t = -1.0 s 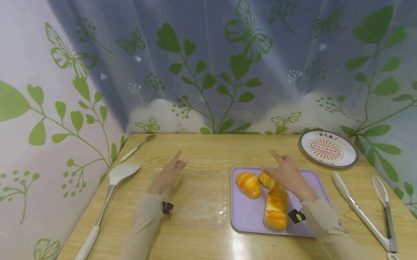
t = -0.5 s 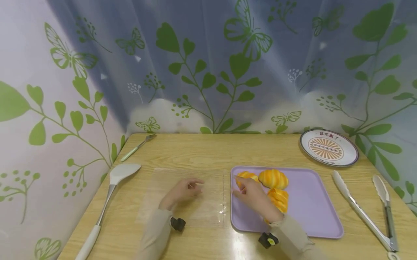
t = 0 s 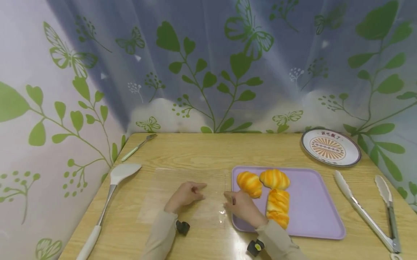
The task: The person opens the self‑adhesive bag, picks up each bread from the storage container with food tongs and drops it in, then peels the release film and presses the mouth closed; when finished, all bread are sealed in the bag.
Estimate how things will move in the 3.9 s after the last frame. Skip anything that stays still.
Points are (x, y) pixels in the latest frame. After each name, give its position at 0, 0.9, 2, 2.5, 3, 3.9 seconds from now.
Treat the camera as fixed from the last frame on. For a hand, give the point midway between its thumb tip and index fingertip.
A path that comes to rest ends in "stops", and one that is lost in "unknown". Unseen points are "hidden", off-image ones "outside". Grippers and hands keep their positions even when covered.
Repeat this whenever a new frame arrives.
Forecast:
left hand: (207, 188) (206, 191) (194, 177) (191, 175) stops
right hand: (223, 196) (222, 199) (224, 196) (240, 181) (317, 179) (372, 212)

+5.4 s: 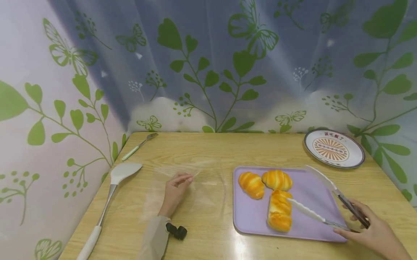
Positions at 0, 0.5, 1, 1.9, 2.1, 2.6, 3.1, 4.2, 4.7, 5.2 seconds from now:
white-tipped metal tongs: (334, 208) (325, 223) (321, 224) (307, 212) (294, 204) (263, 191) (244, 186) (232, 190) stops
rectangular bread: (280, 211) (280, 211) (280, 210) (268, 197) (257, 191) (228, 182) (213, 184) (202, 190) stops
right hand: (336, 207) (331, 221) (327, 221) (311, 211) (301, 204) (269, 189) (252, 184) (239, 187) (242, 189) (242, 190)

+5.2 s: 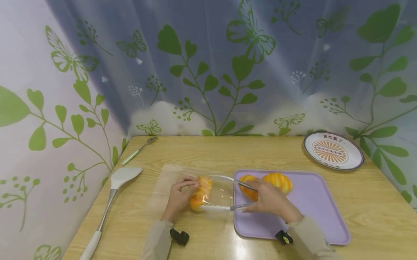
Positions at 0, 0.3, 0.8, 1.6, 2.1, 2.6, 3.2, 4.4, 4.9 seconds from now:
white-tipped metal tongs: (234, 194) (229, 194) (227, 192) (224, 193) (220, 193) (216, 192) (209, 193) stops
rectangular bread: (201, 194) (196, 192) (193, 191) (190, 191) (189, 191) (185, 187) (174, 188) (168, 189) (171, 189)
left hand: (200, 182) (200, 181) (204, 178) (204, 178) (205, 178) (205, 178) (206, 179) (200, 179) (191, 181)
right hand: (242, 193) (237, 193) (231, 191) (230, 192) (227, 192) (221, 190) (215, 190) stops

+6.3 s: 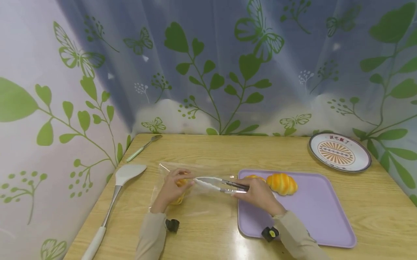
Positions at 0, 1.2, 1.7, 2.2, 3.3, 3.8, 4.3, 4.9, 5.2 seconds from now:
white-tipped metal tongs: (224, 186) (211, 191) (215, 189) (210, 191) (235, 185) (279, 194) (286, 202) (278, 197) (253, 191)
striped croissant bread: (255, 183) (255, 183) (255, 183) (255, 183) (255, 183) (255, 183) (257, 187) (243, 184) (224, 186)
right hand: (232, 186) (218, 190) (221, 187) (216, 188) (242, 184) (285, 195) (292, 204) (282, 198) (260, 192)

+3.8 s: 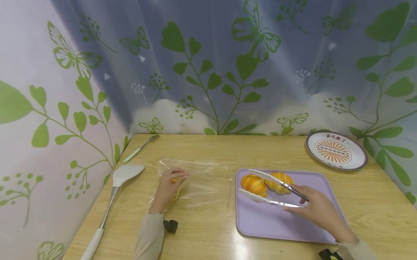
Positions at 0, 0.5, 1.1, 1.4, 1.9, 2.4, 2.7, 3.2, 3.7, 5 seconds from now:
white-tipped metal tongs: (277, 193) (284, 201) (276, 196) (251, 191) (228, 189) (231, 191) (231, 185) (233, 182) (234, 182) (315, 199)
striped croissant bread: (253, 186) (254, 187) (241, 184) (222, 186) (202, 185) (202, 186) (201, 182) (204, 179) (202, 178) (201, 178)
right hand: (282, 194) (289, 203) (279, 197) (258, 191) (236, 188) (238, 190) (237, 183) (239, 181) (239, 180) (318, 202)

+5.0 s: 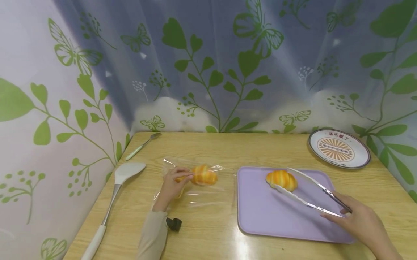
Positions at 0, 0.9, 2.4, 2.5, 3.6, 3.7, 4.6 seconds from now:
white-tipped metal tongs: (317, 197) (283, 196) (259, 189) (258, 190) (238, 191) (238, 191) (240, 194)
striped croissant bread: (281, 180) (246, 180) (219, 192) (219, 193) (201, 192) (201, 192) (192, 195)
right hand: (320, 200) (288, 199) (266, 187) (265, 186) (247, 187) (246, 187) (249, 191)

